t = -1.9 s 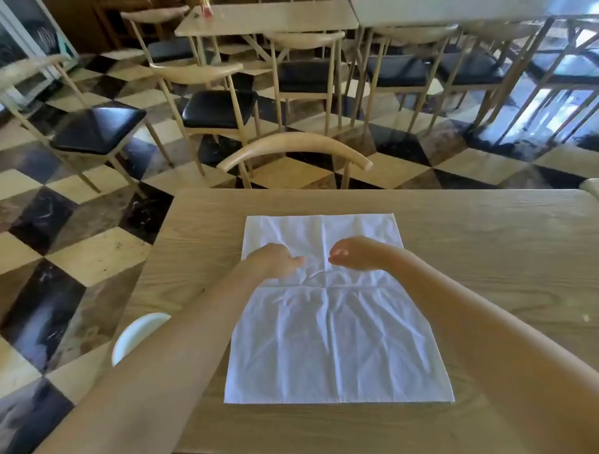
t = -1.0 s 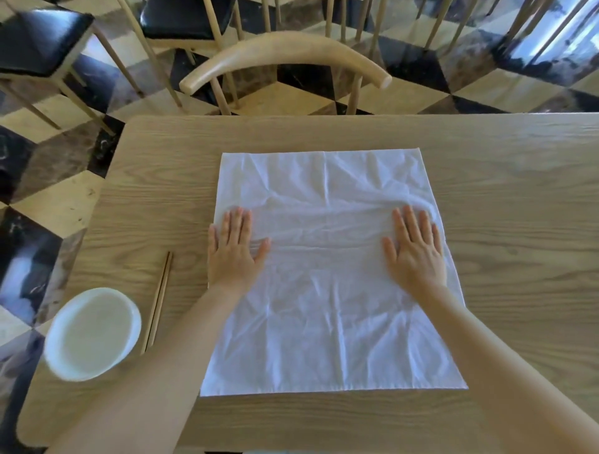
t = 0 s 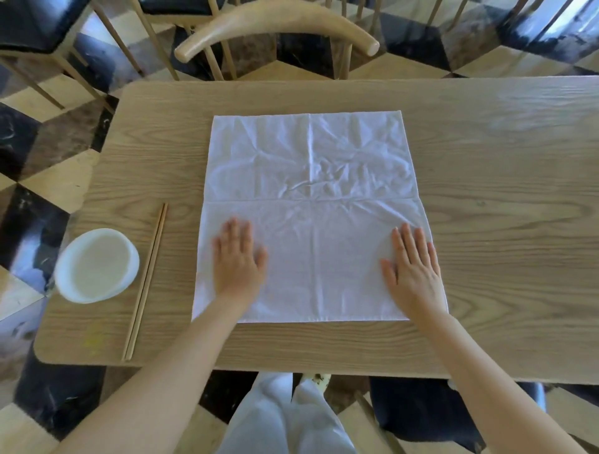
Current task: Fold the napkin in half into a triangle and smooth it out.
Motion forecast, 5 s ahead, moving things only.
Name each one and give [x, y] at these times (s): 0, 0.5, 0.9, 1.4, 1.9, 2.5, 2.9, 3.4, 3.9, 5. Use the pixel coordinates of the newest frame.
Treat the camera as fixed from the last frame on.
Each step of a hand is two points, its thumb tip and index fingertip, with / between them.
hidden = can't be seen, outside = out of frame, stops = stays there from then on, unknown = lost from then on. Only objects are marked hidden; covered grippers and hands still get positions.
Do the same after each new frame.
white cloth napkin: [314, 213] [314, 213] [311, 217] [293, 192] [273, 186] [275, 184] [275, 183] [276, 183] [269, 172] [273, 180]
left hand: [260, 245]/[245, 221] [336, 272]/[325, 237] [408, 304]/[400, 267] [291, 189]/[289, 191] [222, 136]/[226, 141] [211, 128]/[214, 130] [207, 131]/[211, 132] [208, 130]/[205, 129] [291, 187]/[282, 172] [201, 176]/[203, 179]
right hand: [387, 259]/[400, 229] [407, 311]/[408, 278] [422, 279]/[416, 276] [301, 158]/[304, 161] [231, 116]/[236, 123] [222, 114]/[229, 119] [261, 117]/[268, 114] [341, 113]/[342, 114] [339, 106]/[341, 109] [338, 109]/[341, 110]

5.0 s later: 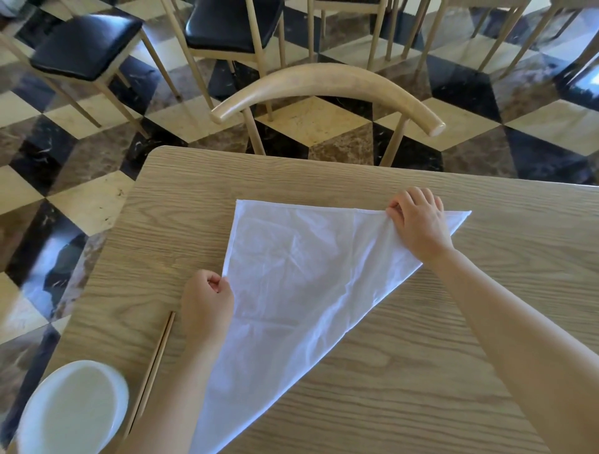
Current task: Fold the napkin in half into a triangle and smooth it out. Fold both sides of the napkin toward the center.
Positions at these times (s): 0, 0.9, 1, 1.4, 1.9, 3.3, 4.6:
left hand: [220, 278]/[221, 282] [302, 238]/[283, 207] [300, 236]/[279, 207] [334, 331]/[336, 298] [300, 368]/[287, 324] [235, 437]/[240, 394] [234, 434]/[238, 392]
right hand: [393, 208]/[396, 208] [398, 238]/[406, 207] [400, 236]/[410, 206] [398, 237]/[408, 206] [293, 304]/[297, 279] [275, 231]/[278, 216] [295, 198]/[287, 198]

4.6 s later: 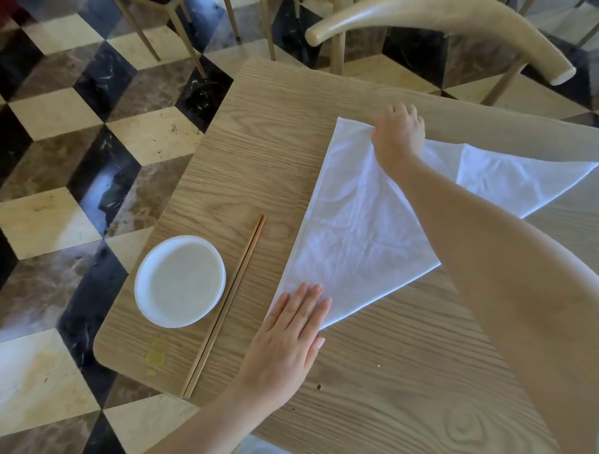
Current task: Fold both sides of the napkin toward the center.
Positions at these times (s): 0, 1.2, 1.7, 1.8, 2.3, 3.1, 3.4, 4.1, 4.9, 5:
white cloth napkin: [388, 211] [410, 189] [413, 194] [414, 195] [415, 191] [420, 188] [418, 193] [415, 269] [400, 267] [403, 266]
left hand: [318, 332]/[323, 297] [335, 131]/[333, 124] [340, 134]/[334, 116] [340, 126]/[339, 102] [361, 160]/[356, 129] [364, 239]/[372, 193] [337, 223]/[362, 209] [389, 288]/[380, 251] [367, 260]/[350, 228] [366, 260]/[353, 228]
right hand: [398, 124]/[386, 125] [430, 243]/[428, 242] [434, 247]/[435, 243] [437, 249]/[440, 242] [376, 223]/[396, 200] [423, 250]/[395, 254] [415, 272]/[404, 268] [456, 286]/[443, 260] [465, 191]/[475, 160] [468, 189]/[472, 162]

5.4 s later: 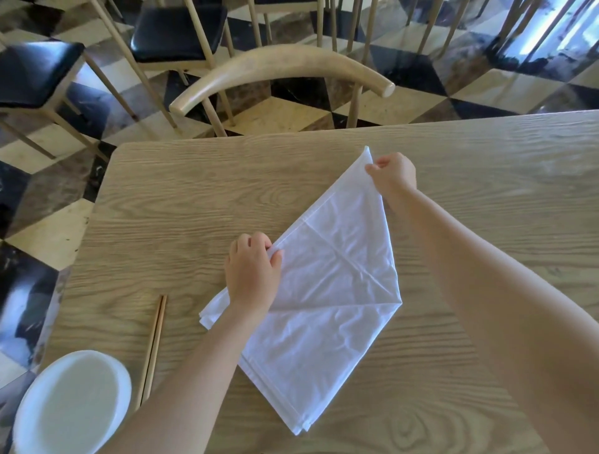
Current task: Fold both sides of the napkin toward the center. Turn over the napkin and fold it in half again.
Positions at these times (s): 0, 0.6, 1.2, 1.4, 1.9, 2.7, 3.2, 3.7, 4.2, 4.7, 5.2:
white cloth napkin: [323, 295] [321, 292] [320, 293] [317, 289] [314, 291] [292, 312] [298, 314] stops
left hand: [276, 251]/[267, 252] [263, 255]/[258, 257] [251, 265]/[243, 254] [326, 272]/[336, 247] [385, 327]/[395, 297] [221, 259]/[231, 255] [222, 291]/[228, 274] [217, 296]/[221, 278] [340, 290]/[338, 249] [321, 285]/[320, 247] [303, 273]/[292, 236]
right hand: [374, 169]/[379, 177] [362, 154]/[365, 158] [360, 146]/[363, 154] [353, 143]/[357, 158] [374, 186]/[380, 194] [348, 285]/[346, 264] [390, 293]/[385, 290] [399, 296]/[405, 304] [411, 308]/[400, 296] [316, 291]/[327, 259] [351, 306]/[365, 271]

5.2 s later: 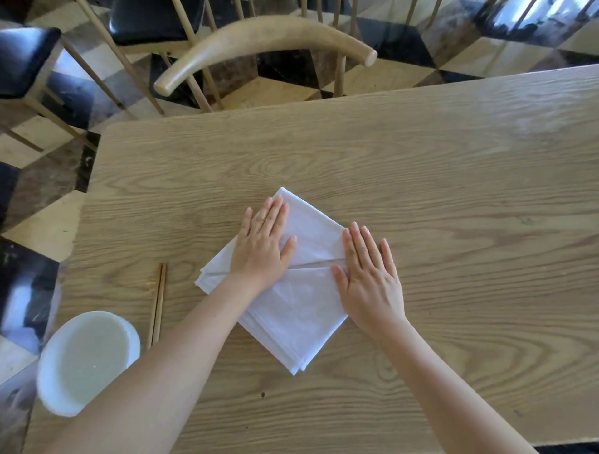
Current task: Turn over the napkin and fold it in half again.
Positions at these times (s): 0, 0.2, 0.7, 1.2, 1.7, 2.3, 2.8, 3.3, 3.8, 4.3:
white cloth napkin: [288, 276] [288, 276] [287, 274] [289, 273] [289, 273] [287, 272] [283, 269] [252, 271] [236, 201] [305, 286]
left hand: [292, 235]/[281, 203] [288, 247]/[286, 226] [216, 279]/[217, 276] [269, 264]/[256, 238] [255, 267]/[238, 242] [372, 287]/[357, 253] [348, 262]/[343, 247] [267, 190]/[274, 200] [231, 91]/[239, 89] [290, 140]/[279, 134]
right hand: [339, 263]/[351, 231] [334, 262]/[350, 232] [323, 258]/[340, 222] [301, 267]/[303, 236] [395, 245]/[390, 228] [379, 252]/[378, 252] [367, 242]/[364, 240] [277, 180]/[272, 175] [244, 102]/[233, 82] [280, 131]/[284, 129]

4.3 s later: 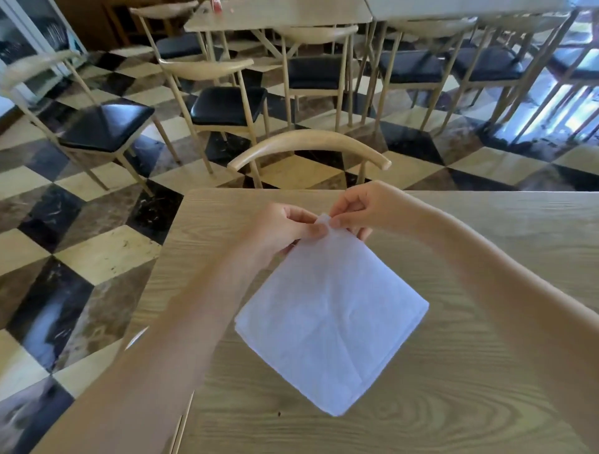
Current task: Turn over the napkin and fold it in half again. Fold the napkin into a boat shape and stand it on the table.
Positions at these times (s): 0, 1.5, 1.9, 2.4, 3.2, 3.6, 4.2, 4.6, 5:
white cloth napkin: [331, 316] [322, 282] [321, 296] [324, 305] [325, 306] [326, 307] [325, 304] [325, 305] [326, 309]
left hand: [334, 231]/[328, 226] [268, 279]/[265, 281] [261, 289]/[266, 285] [254, 291]/[266, 285] [321, 341]/[320, 345] [323, 344]/[321, 347] [339, 319]/[322, 295] [338, 319]/[321, 296] [307, 293]/[299, 270]
right hand: [329, 225]/[330, 223] [378, 274]/[372, 271] [384, 287]/[373, 285] [391, 291]/[373, 290] [375, 323]/[369, 323] [353, 345]/[343, 350] [379, 277]/[373, 255] [391, 280]/[380, 276] [364, 286]/[352, 268]

